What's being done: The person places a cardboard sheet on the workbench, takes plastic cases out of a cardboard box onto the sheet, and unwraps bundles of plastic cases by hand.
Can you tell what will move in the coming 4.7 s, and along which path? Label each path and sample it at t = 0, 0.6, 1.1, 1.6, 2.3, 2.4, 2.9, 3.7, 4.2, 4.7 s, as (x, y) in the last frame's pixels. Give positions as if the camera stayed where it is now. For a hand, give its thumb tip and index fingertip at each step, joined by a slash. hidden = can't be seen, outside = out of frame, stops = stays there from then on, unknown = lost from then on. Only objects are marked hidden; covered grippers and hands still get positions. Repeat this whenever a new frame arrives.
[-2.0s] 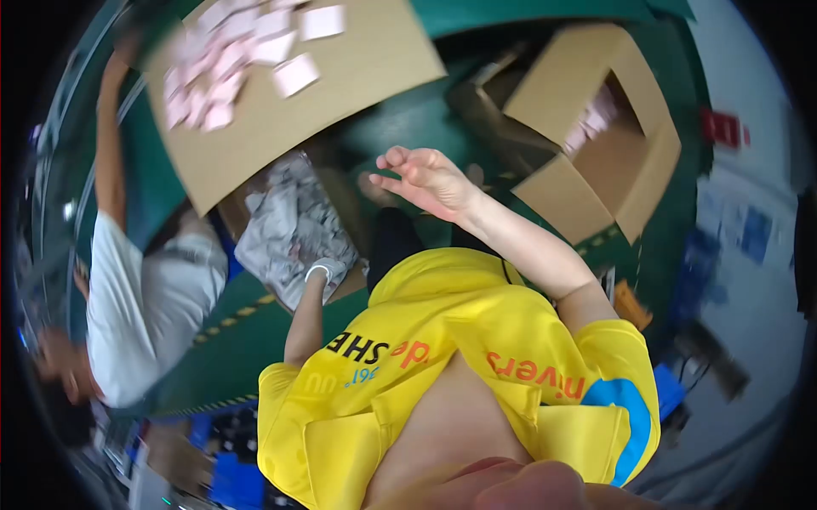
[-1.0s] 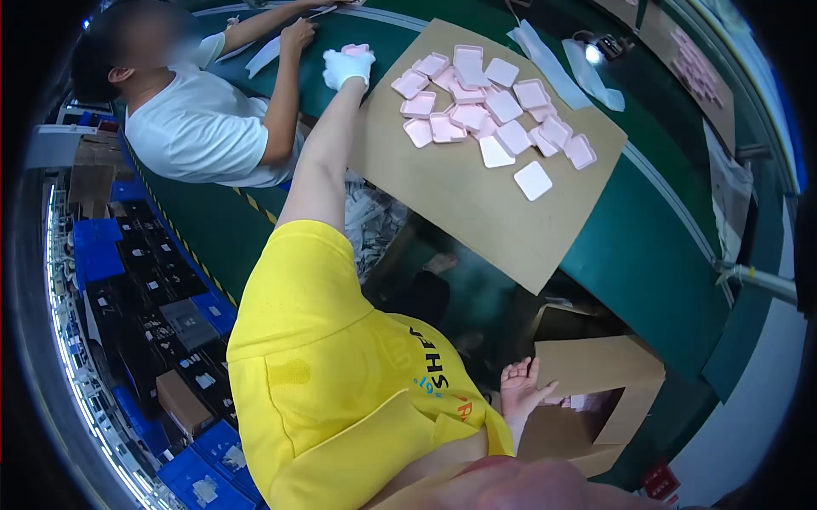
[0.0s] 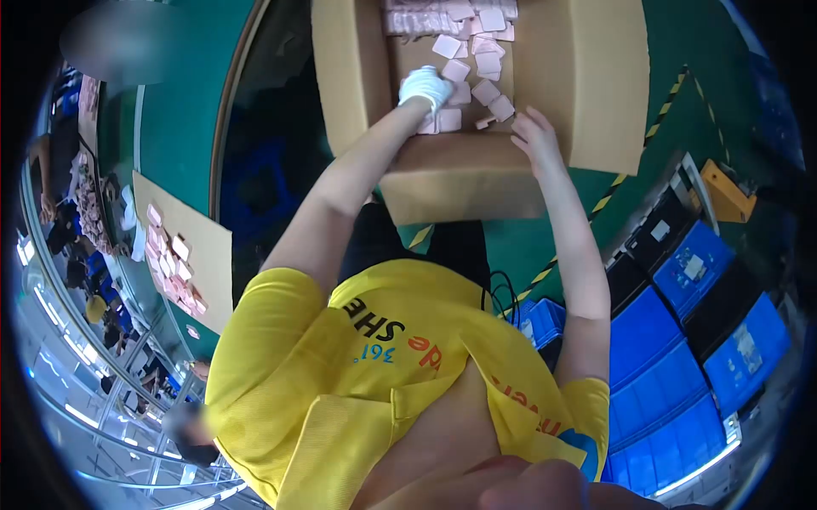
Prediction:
bunch of pink plastic cases: hidden hidden hidden hidden (466, 61) (466, 61) (479, 60) (475, 69) (470, 66) (175, 151)
left hand: (442, 84)/(436, 77) (465, 44)/(440, 34) (469, 60)/(460, 41) (440, 13)/(430, 1) (446, 61)/(422, 54) (454, 56)/(429, 47) (482, 46)/(447, 46) (465, 52)/(443, 47) (465, 50)/(460, 51) (155, 166)/(145, 155)
right hand: (518, 116)/(526, 107) (478, 57)/(507, 45) (500, 54)/(507, 40) (491, 68)/(514, 49) (470, 49)/(491, 36) (473, 68)/(490, 54) (483, 66)/(497, 42) (475, 46)/(480, 52) (481, 50)/(468, 45) (186, 158)/(198, 102)

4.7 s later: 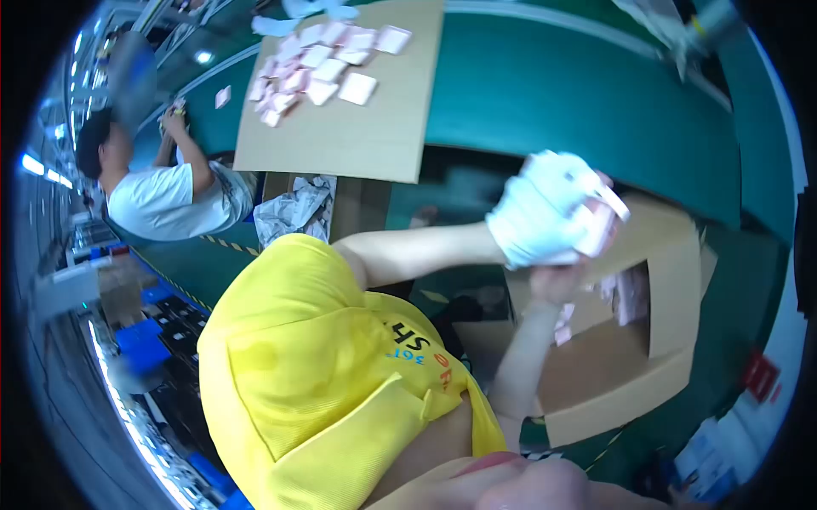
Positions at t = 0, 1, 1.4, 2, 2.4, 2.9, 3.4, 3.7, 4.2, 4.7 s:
flat cardboard sheet: (342, 89) (357, 82) (428, 63) (502, 62) (526, 70) stops
bunch of pink plastic cases: hidden hidden hidden hidden hidden (535, 292) (535, 292) (532, 301) stops
film-wrapped pink case: hidden hidden hidden hidden hidden hidden (564, 311) (575, 309) (590, 298) (590, 298)
left hand: (592, 214)/(600, 191) (274, 98)/(267, 104) (335, 59)/(331, 60) (401, 134)/(390, 82) (463, 116)/(442, 71) (587, 375)/(588, 368) (574, 290)/(584, 288) (562, 283)/(569, 283) (563, 298)/(576, 278) (538, 309)/(549, 297)
right hand: (590, 252)/(608, 216) (394, 120)/(428, 81) (496, 97)/(537, 75) (587, 114)/(623, 134) (596, 106)/(646, 124) (605, 388)/(611, 395) (557, 327)/(574, 323) (562, 314)/(581, 309) (548, 324)/(571, 321) (535, 317)/(553, 303)

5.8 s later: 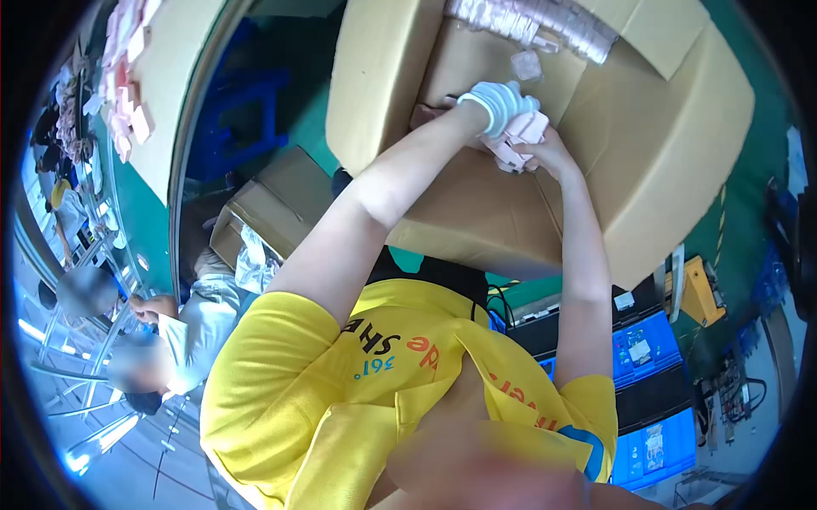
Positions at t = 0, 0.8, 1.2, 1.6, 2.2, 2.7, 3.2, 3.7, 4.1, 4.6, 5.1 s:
bunch of pink plastic cases: (516, 138) (121, 51) hidden hidden hidden hidden hidden hidden hidden hidden hidden
white wrapping strip: (84, 110) (84, 110) (84, 110) (84, 110) (84, 121) (92, 138) (97, 185) stops
left hand: (501, 137)/(527, 108) (105, 79)/(100, 41) (76, 112)/(72, 88) (108, 95)/(109, 88) (87, 110)/(88, 94) (91, 134)/(90, 128) (269, 282)/(268, 266) (478, 91)/(476, 72) (488, 97)/(477, 88) (498, 106)/(469, 115) (502, 99)/(482, 110)
right hand: (511, 149)/(518, 122) (103, 86)/(121, 29) (119, 69)/(133, 0) (158, 88)/(151, 17) (146, 107)/(129, 54) (159, 97)/(146, 46) (539, 128)/(640, 174) (534, 153)/(551, 137) (523, 139)/(544, 125) (495, 130)/(509, 115) (493, 104)/(491, 105)

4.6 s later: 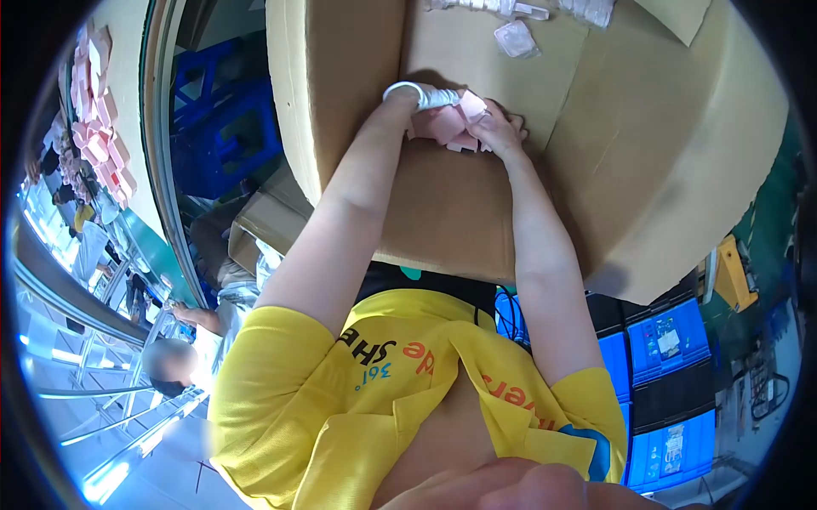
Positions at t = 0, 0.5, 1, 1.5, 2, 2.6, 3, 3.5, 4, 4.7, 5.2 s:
bunch of pink plastic cases: (454, 122) (451, 123) (449, 125) (445, 125) (462, 137) (106, 218) (55, 206) (68, 171) hidden hidden hidden
pink square plastic case: hidden hidden hidden hidden hidden hidden hidden (92, 189) (115, 148) (180, 87) (180, 87)
pink square plastic case: hidden hidden hidden hidden hidden hidden hidden hidden hidden (115, 81) (141, 100)
left hand: (465, 100)/(440, 112) (467, 92)/(452, 105) (467, 97)/(452, 106) (460, 92)/(459, 109) (477, 85)/(483, 102) unknown
right hand: (469, 126)/(486, 103) (460, 99)/(464, 96) (462, 104)/(470, 100) (471, 99)/(459, 114) (483, 89)/(467, 96) unknown

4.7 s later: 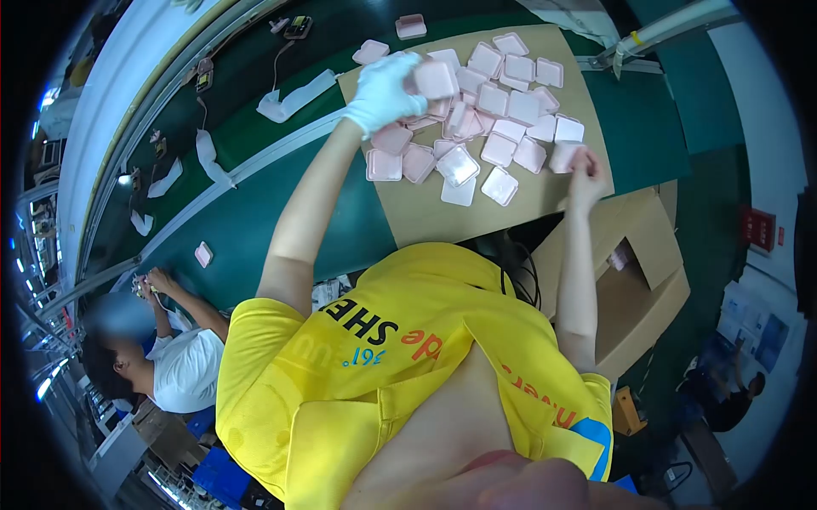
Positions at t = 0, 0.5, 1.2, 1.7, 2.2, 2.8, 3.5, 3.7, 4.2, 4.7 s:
pink square plastic case: (500, 186) (500, 186) (500, 186) (500, 186) (500, 186) (500, 186) (508, 189) (508, 185) (519, 179) (475, 108)
pink square plastic case: (567, 158) (593, 150) (605, 151) stops
pink square plastic case: (434, 79) (382, 95) stops
pink square plastic case: hidden hidden (444, 104) (567, 106) (563, 169) (555, 180) (564, 172) stops
pink square plastic case: hidden hidden hidden hidden (474, 161) (438, 38) hidden hidden hidden hidden
left hand: (416, 102)/(418, 62) (368, 101)/(346, 82) (412, 103)/(414, 78) (440, 158)/(450, 131) (459, 171)/(475, 141) (457, 46)/(448, 37) (454, 46)/(438, 32) (423, 72)/(411, 57) (514, 184)/(520, 158) (484, 128)/(474, 95)
right hand: (580, 150)/(581, 150) (600, 146)/(610, 153) (444, 121)/(453, 82) (580, 86)/(601, 92) (548, 174)/(578, 161) (534, 194)/(555, 170) (512, 197)/(535, 164) (516, 195)/(534, 162) (536, 194)/(547, 162) (504, 176)/(526, 142)

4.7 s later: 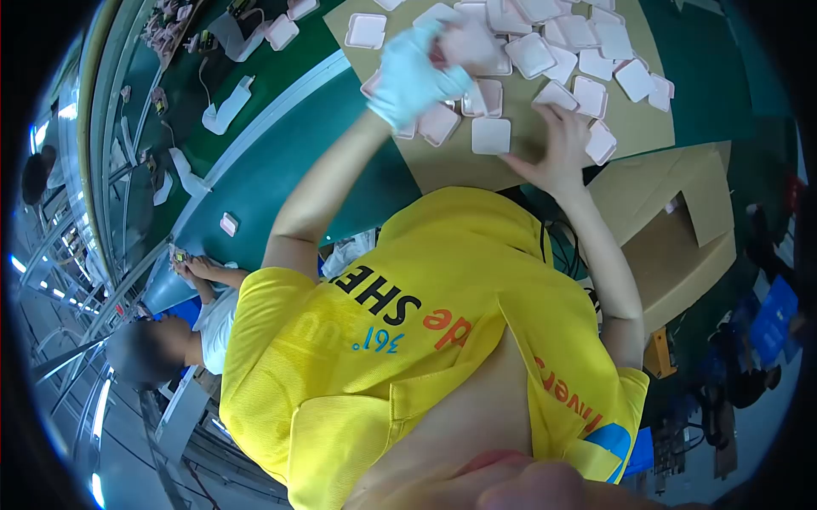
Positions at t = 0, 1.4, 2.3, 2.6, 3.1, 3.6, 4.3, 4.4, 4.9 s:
pink square plastic case: (660, 92) (660, 92) (660, 92) (660, 92) (658, 82) (659, 85) (661, 92) (663, 91) (609, 33)
pink square plastic case: (599, 143) (598, 92) (606, 142) stops
left hand: (474, 87)/(454, 40) outside outside (608, 8)/outside (599, 5)/outside outside outside outside (592, 44)/(624, 3)
right hand: (510, 146)/(538, 101) (617, 84)/(622, 82) (643, 126)/(655, 127) (652, 123)/(684, 131) (654, 86)/(689, 93) (651, 86)/(684, 91) (652, 85)/(686, 88) (654, 89)/(689, 95) (622, 56)/(694, 43)

